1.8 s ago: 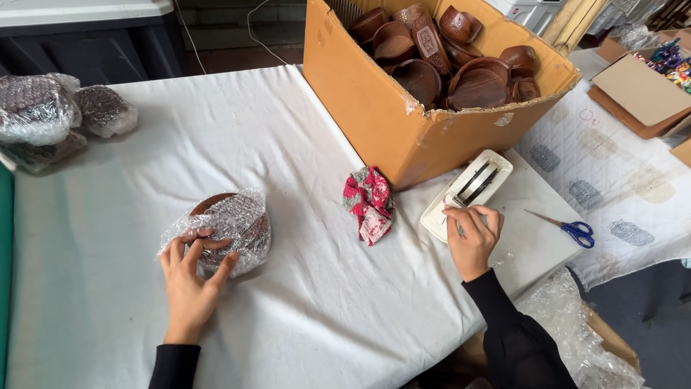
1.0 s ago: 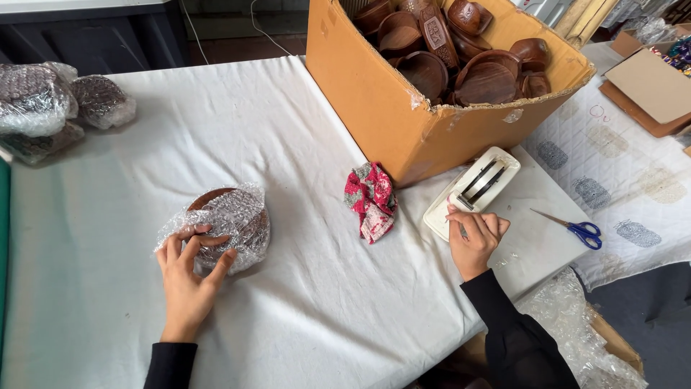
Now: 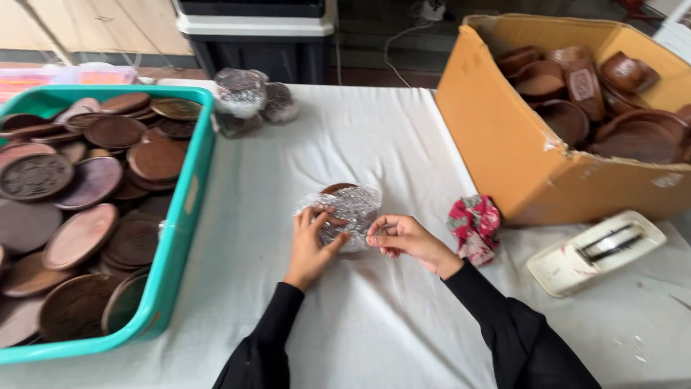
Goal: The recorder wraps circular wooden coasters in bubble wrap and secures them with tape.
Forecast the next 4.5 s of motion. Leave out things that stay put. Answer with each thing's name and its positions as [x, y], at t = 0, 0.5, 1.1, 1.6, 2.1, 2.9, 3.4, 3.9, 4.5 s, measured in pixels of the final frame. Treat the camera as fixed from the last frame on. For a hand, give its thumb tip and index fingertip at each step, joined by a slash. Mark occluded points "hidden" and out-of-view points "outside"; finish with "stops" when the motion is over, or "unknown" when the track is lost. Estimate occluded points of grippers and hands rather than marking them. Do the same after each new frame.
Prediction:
strip of clear tape: [368, 238] [346, 233] [345, 232] [353, 230] [340, 230] [348, 227] [342, 229] stops
left hand: [347, 236]/[342, 224] [345, 238]/[340, 229] [338, 231]/[338, 228] [340, 244]/[353, 233] [331, 215]/[333, 217] [345, 224]/[344, 225] [335, 217]/[341, 231] [339, 221]/[334, 231] [338, 229]/[332, 230]
right hand: [372, 240]/[373, 238] [352, 231]/[356, 229] [351, 237]/[361, 230] [355, 233]/[361, 227] [351, 235]/[354, 229] [353, 232]/[350, 230] [351, 236]/[350, 230] stops

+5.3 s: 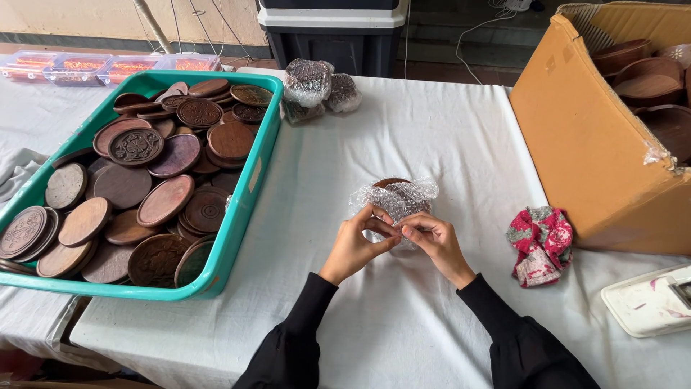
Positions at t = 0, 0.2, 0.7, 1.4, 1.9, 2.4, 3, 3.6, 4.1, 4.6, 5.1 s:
round wooden coaster in bubble wrap: [394, 206] [394, 206] [395, 206] [395, 212] [397, 211] [395, 210] [394, 209] [397, 209] [398, 209] [401, 219] [395, 217]
left hand: [398, 240]/[388, 222] [397, 241]/[388, 225] [398, 242]/[389, 225] [400, 239]/[391, 231] [403, 235]/[395, 232] [399, 231]/[393, 230] [399, 233]/[394, 231] [401, 234]/[395, 230] [401, 229]/[395, 225] [405, 239]/[400, 232] [416, 255]/[393, 234]
right hand: [406, 229]/[399, 229] [407, 230]/[401, 229] [404, 229]/[401, 230] [422, 215]/[418, 213] [410, 231]/[412, 227] [408, 233]/[410, 224] [405, 229]/[418, 203] [407, 224]/[417, 203] [407, 220]/[413, 201] [427, 223]/[437, 198] [411, 203]/[423, 177]

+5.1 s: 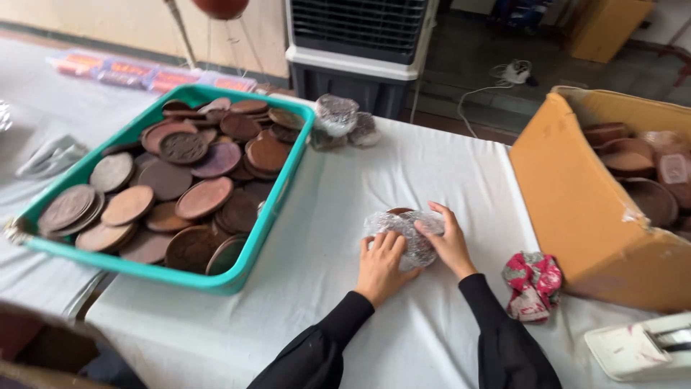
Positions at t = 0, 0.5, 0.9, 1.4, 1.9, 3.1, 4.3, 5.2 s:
round wooden coaster in bubble wrap: [404, 234] [400, 236] [407, 232] [421, 240] [424, 237] [422, 229] stops
left hand: [421, 269]/[403, 248] [371, 242]/[377, 230] [398, 257]/[381, 268] [397, 246]/[390, 247] [430, 266]/[409, 245] [399, 257]/[421, 245] [411, 268]/[426, 263] [417, 271]/[425, 260]
right hand: [418, 225]/[430, 203] [426, 265]/[447, 237] [430, 204]/[429, 194] [449, 240]/[449, 231] [446, 269]/[461, 247] [440, 275]/[437, 270] [444, 265]/[448, 266] [436, 279]/[435, 272]

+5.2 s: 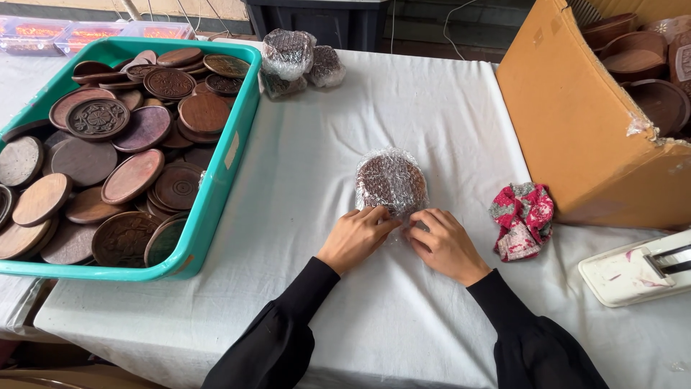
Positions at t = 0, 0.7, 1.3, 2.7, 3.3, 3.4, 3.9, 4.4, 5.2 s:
round wooden coaster in bubble wrap: [392, 186] [391, 189] [396, 193] [401, 197] [400, 196] [400, 195] stops
left hand: [389, 234]/[396, 221] [387, 237]/[394, 228] [384, 240]/[383, 241] [392, 229]/[388, 225] [392, 230]/[395, 221] [391, 231]/[395, 223] [396, 228]/[402, 216] [401, 223]/[399, 209] [398, 257]/[397, 236]
right hand: [411, 239]/[409, 232] [437, 231]/[430, 224] [410, 238]/[403, 230] [407, 230]/[406, 223] [414, 238]/[416, 225] [417, 239]/[415, 224] [417, 234]/[416, 231] [414, 229]/[412, 225] [413, 226]/[410, 219]

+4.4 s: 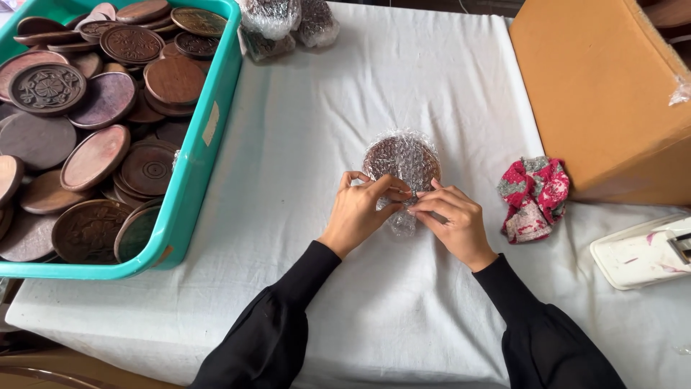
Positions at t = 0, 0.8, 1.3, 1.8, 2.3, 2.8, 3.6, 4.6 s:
left hand: [402, 205]/[399, 190] [398, 241]/[397, 218] [402, 215]/[412, 208] [406, 207]/[402, 200] [407, 203]/[403, 196] [398, 212]/[399, 188] [399, 198]/[398, 191] [407, 199]/[406, 192]
right hand: [415, 211]/[413, 206] [414, 208]/[411, 200] [415, 208]/[415, 202] [408, 222]/[414, 199] [414, 210]/[420, 193] stops

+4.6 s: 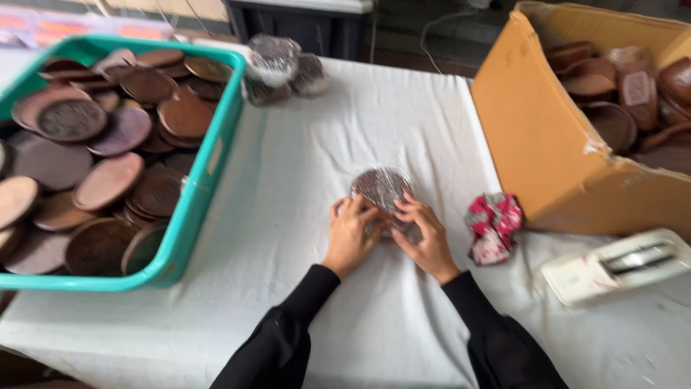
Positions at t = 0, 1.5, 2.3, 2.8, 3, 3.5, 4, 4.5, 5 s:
strip of clear tape: hidden hidden [636, 269] [629, 271] [621, 273] [594, 278] [592, 282] [577, 296] [391, 224]
right hand: [393, 230]/[399, 223] [610, 275]/[602, 277] [635, 270]/[634, 276] [631, 273]/[660, 290] [623, 278]/[652, 298] [590, 281]/[610, 302] [587, 283]/[598, 301] [571, 291]/[585, 303] [387, 236]/[406, 207]

